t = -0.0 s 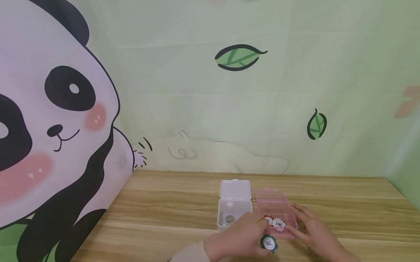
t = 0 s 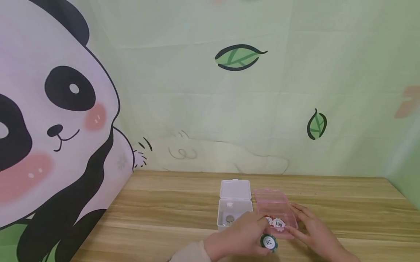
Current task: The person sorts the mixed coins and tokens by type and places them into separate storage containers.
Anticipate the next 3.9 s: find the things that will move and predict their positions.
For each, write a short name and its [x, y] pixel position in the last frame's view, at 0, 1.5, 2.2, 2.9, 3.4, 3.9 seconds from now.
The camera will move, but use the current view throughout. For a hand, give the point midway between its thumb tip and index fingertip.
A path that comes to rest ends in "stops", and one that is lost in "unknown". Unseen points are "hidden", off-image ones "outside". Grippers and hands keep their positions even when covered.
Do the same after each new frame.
green 20 poker chip: [268, 242] [270, 215] [266, 219] stops
left hand: [261, 233] [262, 210] [263, 209] [267, 215] [272, 228] [277, 246]

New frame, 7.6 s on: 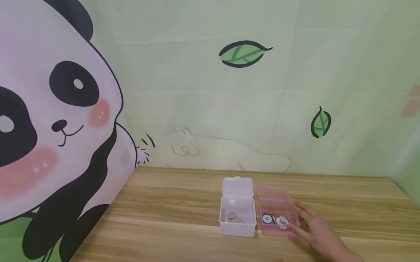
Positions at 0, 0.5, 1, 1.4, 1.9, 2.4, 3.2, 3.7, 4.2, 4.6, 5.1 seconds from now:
white 500 poker chip: hidden hidden hidden hidden [282, 257] [277, 244] [276, 224] [274, 217] [277, 213] [277, 214] [275, 217]

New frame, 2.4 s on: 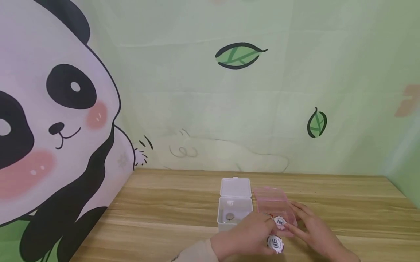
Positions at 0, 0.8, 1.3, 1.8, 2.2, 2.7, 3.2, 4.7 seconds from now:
white 500 poker chip: [275, 244] [273, 224] [272, 217] [275, 213] [274, 214] [273, 217] stops
left hand: [268, 236] [264, 218] [263, 211] [266, 208] [266, 208] [265, 204] [263, 202] [270, 221]

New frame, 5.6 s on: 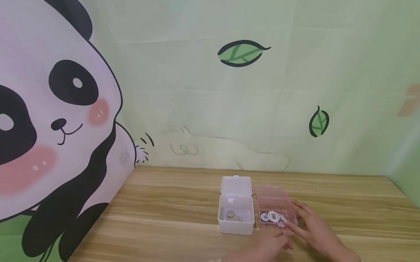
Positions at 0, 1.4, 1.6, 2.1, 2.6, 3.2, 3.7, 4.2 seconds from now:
blue 10 poker chip: hidden hidden hidden hidden hidden [296, 260] [288, 257] [281, 247]
left hand: [283, 244] [295, 255] [295, 255] [294, 256] [294, 255] [288, 251] [278, 246] [273, 239]

